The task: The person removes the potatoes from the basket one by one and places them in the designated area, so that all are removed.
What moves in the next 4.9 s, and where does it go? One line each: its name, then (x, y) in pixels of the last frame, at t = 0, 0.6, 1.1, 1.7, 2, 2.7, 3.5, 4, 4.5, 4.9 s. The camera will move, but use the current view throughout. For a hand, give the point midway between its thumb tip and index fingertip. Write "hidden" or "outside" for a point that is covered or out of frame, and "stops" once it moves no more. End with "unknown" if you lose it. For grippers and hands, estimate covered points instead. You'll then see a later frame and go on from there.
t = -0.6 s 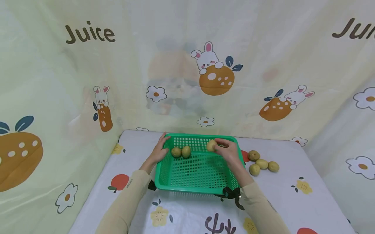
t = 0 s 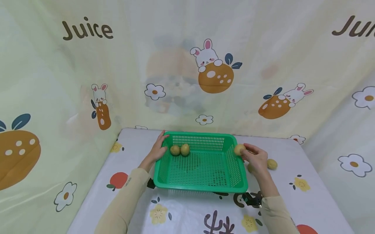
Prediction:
small round yellow potato: (239, 150) (250, 165) (251, 170) (254, 178) stops
right hand: (247, 146) (257, 161) (256, 166) (261, 173) (264, 171) (245, 141) (219, 140) (202, 142) (191, 146) (191, 145)

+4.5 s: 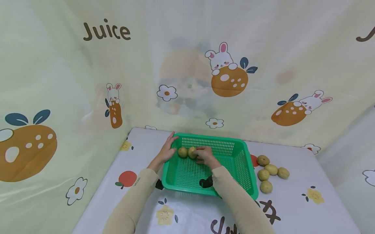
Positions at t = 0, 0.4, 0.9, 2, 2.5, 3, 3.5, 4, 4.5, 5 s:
large oval yellow potato: (192, 153) (192, 153) (199, 148) (245, 155) (272, 168) (277, 180) (281, 185) (283, 192) stops
right hand: (200, 149) (200, 148) (206, 144) (252, 151) (279, 165) (287, 177) (290, 182) (291, 180) (273, 156) (244, 140)

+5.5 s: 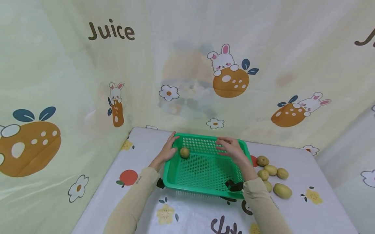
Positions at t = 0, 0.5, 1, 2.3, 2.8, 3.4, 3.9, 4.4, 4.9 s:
small brownish-yellow potato: (185, 153) (185, 153) (184, 152) (186, 152) (188, 146) (192, 144) (202, 146) (224, 154) (249, 159)
right hand: (223, 138) (200, 140) (191, 143) (194, 147) (195, 143) (200, 141) (211, 145) (232, 152) (256, 158)

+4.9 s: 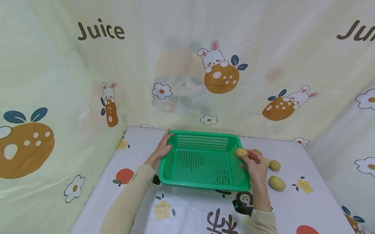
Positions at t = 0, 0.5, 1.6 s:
small brownish-yellow potato: (241, 153) (263, 164) (266, 171)
right hand: (248, 151) (269, 163) (274, 167)

